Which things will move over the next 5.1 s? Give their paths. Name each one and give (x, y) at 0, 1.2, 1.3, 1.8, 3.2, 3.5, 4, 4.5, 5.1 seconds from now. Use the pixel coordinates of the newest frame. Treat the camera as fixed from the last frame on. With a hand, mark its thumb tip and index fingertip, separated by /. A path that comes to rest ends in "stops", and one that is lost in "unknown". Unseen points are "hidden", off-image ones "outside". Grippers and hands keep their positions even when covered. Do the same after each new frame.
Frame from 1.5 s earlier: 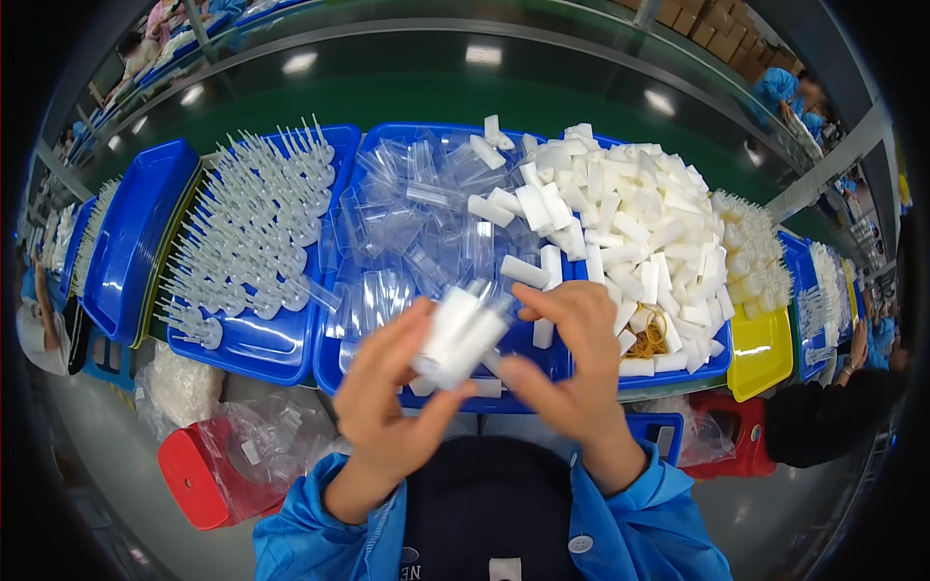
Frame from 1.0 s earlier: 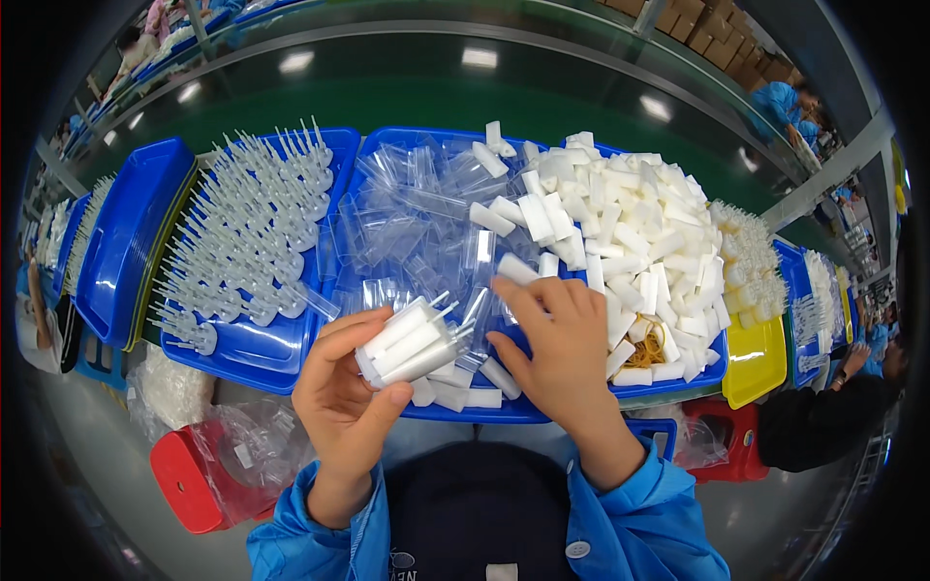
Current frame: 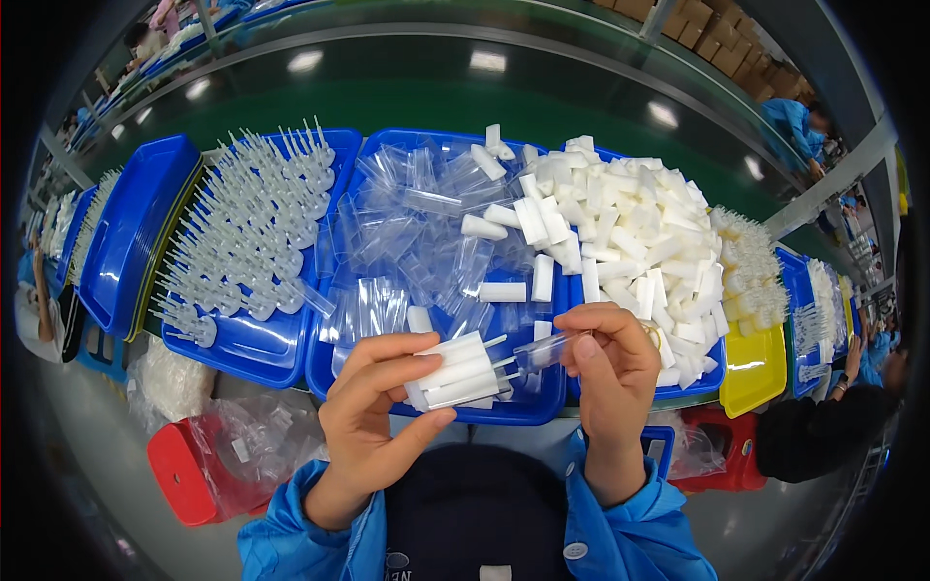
white foam wedge cartridge assembly: (455, 372) (473, 368) (474, 367) (480, 366) (431, 362) (445, 372) (449, 372) (452, 374) (460, 373)
clear plastic sleeve: hidden hidden hidden hidden (542, 328) (541, 346) (538, 357) (529, 372) (530, 368)
left hand: (445, 411)/(433, 359) (459, 406)/(478, 374) (459, 405)/(476, 374) (482, 403)/(463, 347) (432, 399)/(413, 347) (442, 408)/(429, 359) (447, 409)/(433, 359) (451, 408)/(441, 360) (456, 410)/(459, 371)
right hand: (578, 343)/(569, 320) (564, 358)/(562, 341) (560, 359)/(559, 342) (484, 385)/(554, 312) (562, 355)/(567, 316) (565, 352)/(561, 321) (563, 361)/(554, 334) (554, 376)/(548, 348) (548, 372)/(546, 344)

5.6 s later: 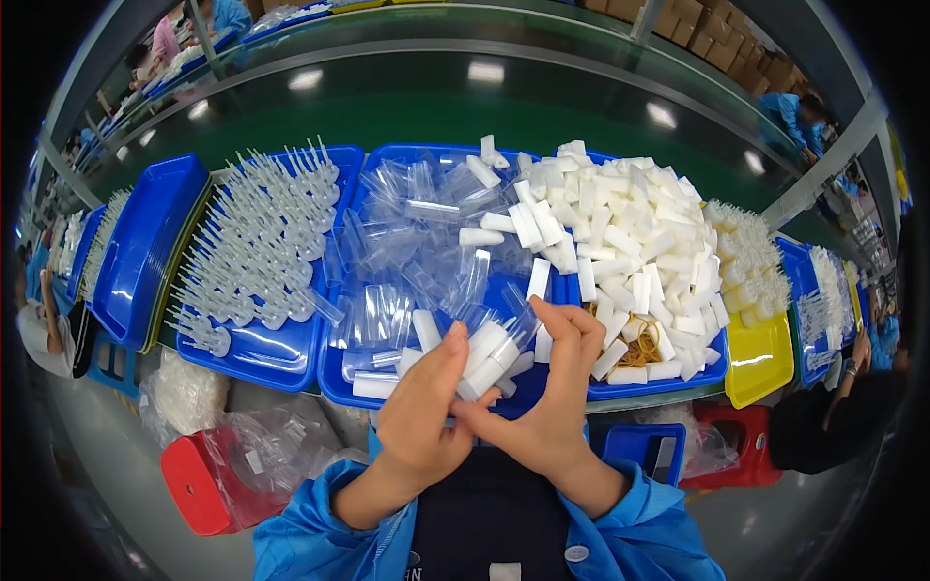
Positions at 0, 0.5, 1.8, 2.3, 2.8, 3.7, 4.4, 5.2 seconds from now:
white foam wedge cartridge assembly: (484, 359) (394, 330) (458, 372) (462, 369) (464, 372) (505, 351) (493, 324) (498, 317)
clear plastic sleeve: hidden (516, 299) (535, 360) (532, 361) (530, 358) (534, 314) hidden hidden
left hand: (489, 388)/(462, 335) (408, 365)/(368, 313) (458, 408)/(441, 350) (459, 403)/(449, 354) (457, 405)/(462, 374) (506, 391)/(469, 346) (460, 337)/(476, 290) (455, 301)/(531, 307)
right hand: (470, 389)/(534, 314) (523, 332)/(536, 306) (550, 364)/(557, 333) (546, 367)/(553, 337) (540, 361)/(543, 333) (487, 402)/(564, 304) (493, 374)/(529, 266) (497, 358)/(532, 268)

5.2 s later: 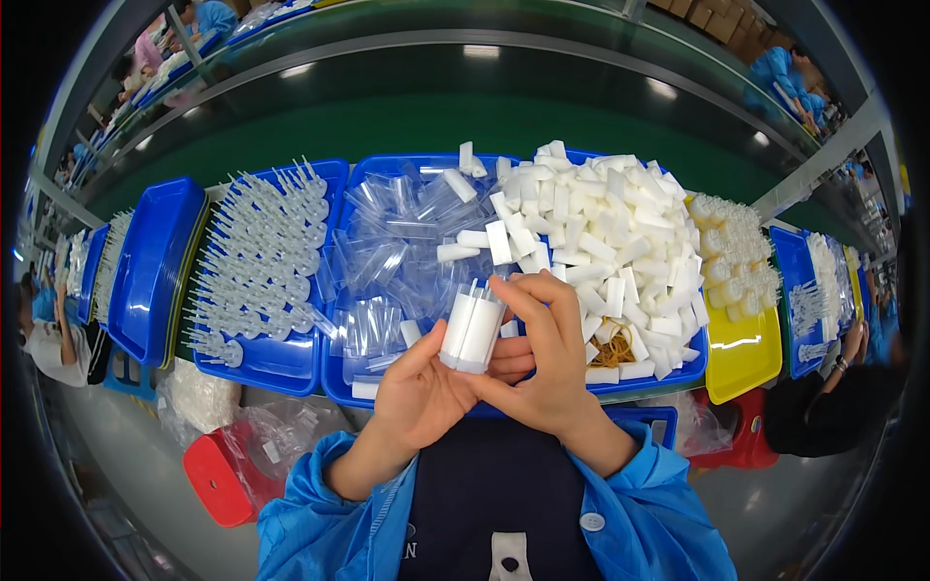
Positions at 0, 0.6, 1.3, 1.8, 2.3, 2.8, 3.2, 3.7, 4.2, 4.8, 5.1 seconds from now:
white foam wedge cartridge assembly: (472, 328) (448, 341) (435, 346) (429, 349) (435, 356) (458, 364) (472, 365) (489, 367) (532, 368) (549, 362) (573, 359)
yellow rubber band: hidden hidden hidden hidden hidden (606, 326) (624, 309) (622, 310) (628, 316) (629, 318) (602, 324)
left hand: (435, 314)/(506, 315) (413, 324)/(474, 310) (408, 334)/(455, 314) (405, 338)/(447, 315) (418, 357)/(452, 324) (447, 370)/(470, 335) unknown
right hand: (472, 365)/(498, 289) (625, 350)/(632, 343) (621, 333)/(628, 325) (654, 317)/(661, 289) (624, 333)/(633, 296) (605, 331)/(616, 323) (634, 316)/(634, 295) (638, 313)/(636, 301) (641, 316)/(638, 309) (636, 317)/(636, 315) (621, 321)/(619, 317)

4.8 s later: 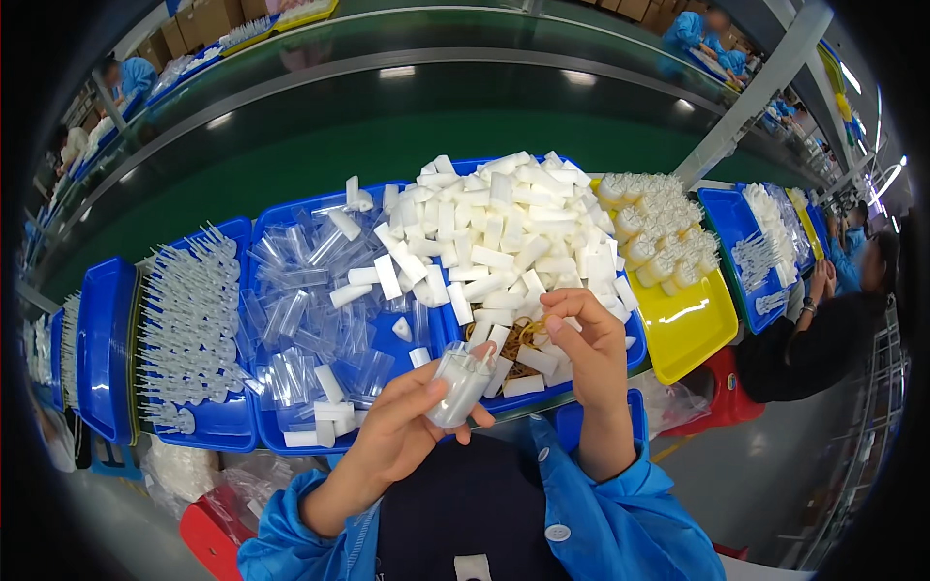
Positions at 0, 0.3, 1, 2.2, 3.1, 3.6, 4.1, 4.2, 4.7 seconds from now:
white foam wedge cartridge assembly: (458, 386) (481, 379) (493, 371) (441, 381) (396, 384) (414, 391) (397, 395) (401, 387) (471, 409)
yellow rubber band: (539, 324) (510, 336) (525, 345) (544, 325) (440, 382) (416, 391) (394, 395) (384, 389) (445, 405)
left hand: (438, 377)/(478, 360) (458, 368)/(502, 354) (467, 359)/(511, 356) (411, 366)/(460, 342) (337, 385)/(395, 344) (431, 427)/(409, 368) (404, 424)/(384, 359) (364, 403)/(393, 345) (408, 395)/(459, 370)
right hand: (546, 321)/(546, 320) (530, 329)/(528, 325) (534, 341)/(541, 342) (547, 340)/(535, 347) (465, 417)/(478, 399) (468, 426)/(452, 337) (472, 424)/(477, 340) (461, 419)/(482, 321) (409, 428)/(420, 384)

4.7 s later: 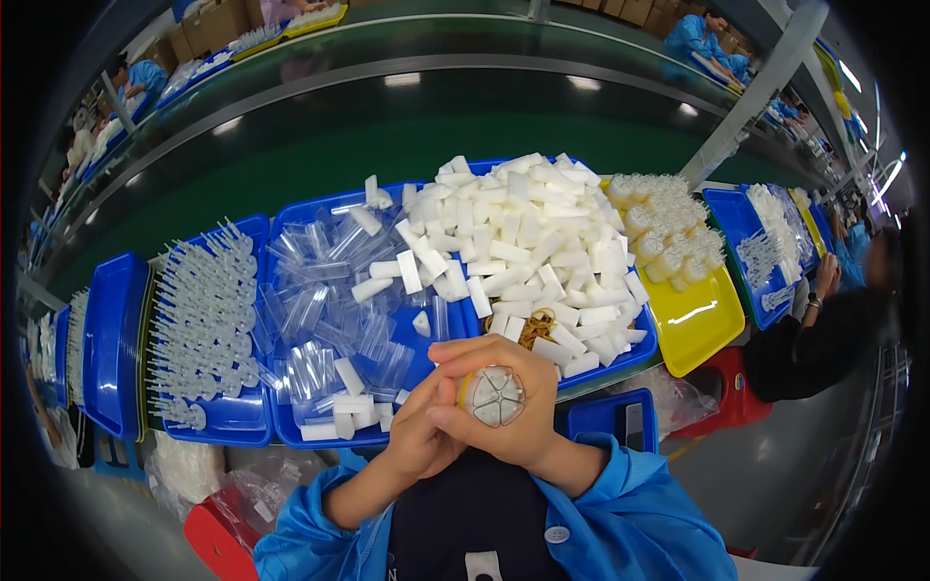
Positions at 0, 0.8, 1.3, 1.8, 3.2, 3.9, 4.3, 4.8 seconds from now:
white foam wedge cartridge assembly: (493, 395) (521, 391) (669, 292) hidden hidden hidden hidden hidden
yellow rubber band: (466, 392) (496, 383) hidden hidden hidden hidden hidden hidden
translucent pronged plastic holder: hidden hidden hidden hidden (253, 392) (257, 383) (234, 406) (394, 401)
white foam wedge: hidden hidden hidden hidden (372, 192) (379, 235) (489, 338) (474, 377)
left hand: (430, 384)/(479, 359) (449, 388)/(491, 367) (466, 433)/(490, 389) (259, 395)/(237, 397) (275, 411)/(248, 404) (268, 409)/(242, 398) (253, 435)/(214, 408) (391, 434)/(360, 390)
right hand: (433, 414)/(444, 370) (482, 388)/(507, 343) (657, 293)/(676, 278) (596, 280)/(606, 259) (374, 198)/(378, 192) (385, 252)/(391, 236) (500, 343)/(485, 325) (491, 385)/(487, 367)

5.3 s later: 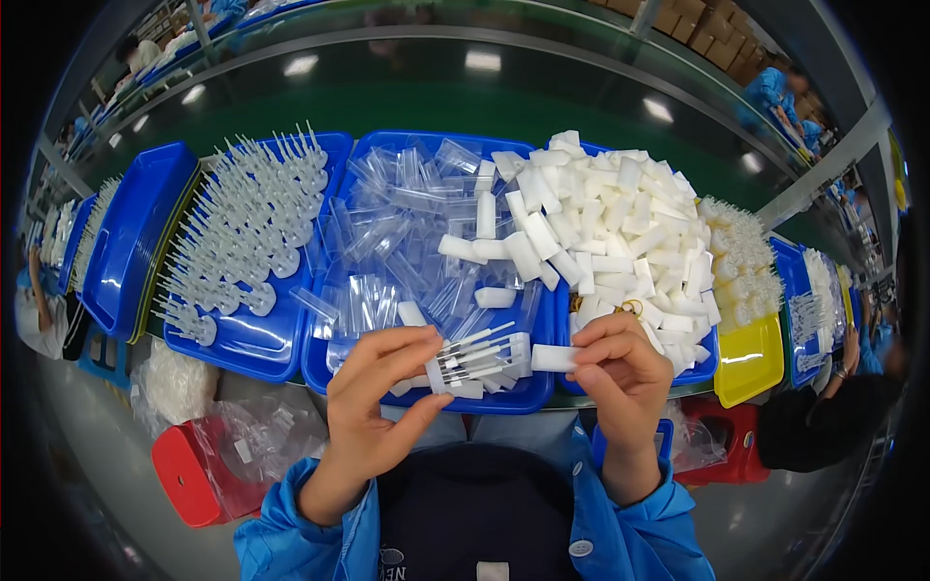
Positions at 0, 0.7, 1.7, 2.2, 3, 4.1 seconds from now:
translucent pronged plastic holder: (468, 363) (471, 374) (425, 339) (432, 339) (460, 360) (470, 360)
white foam wedge: (557, 359) (554, 358) (436, 339) (446, 349) (473, 371) (481, 377)
white foam wedge: (520, 352) (520, 352) (520, 352) (527, 347) (539, 341) (493, 365)
left hand: (447, 394)/(436, 339) (445, 404)/(440, 343) (416, 377)/(387, 321) (421, 378)/(392, 321) (443, 395)/(428, 342) (453, 400)/(433, 338)
right hand: (573, 373)/(578, 355) (567, 377)/(571, 354) (531, 374)/(535, 353) (506, 384)/(512, 368) (562, 356)/(564, 337) (518, 373)/(532, 339)

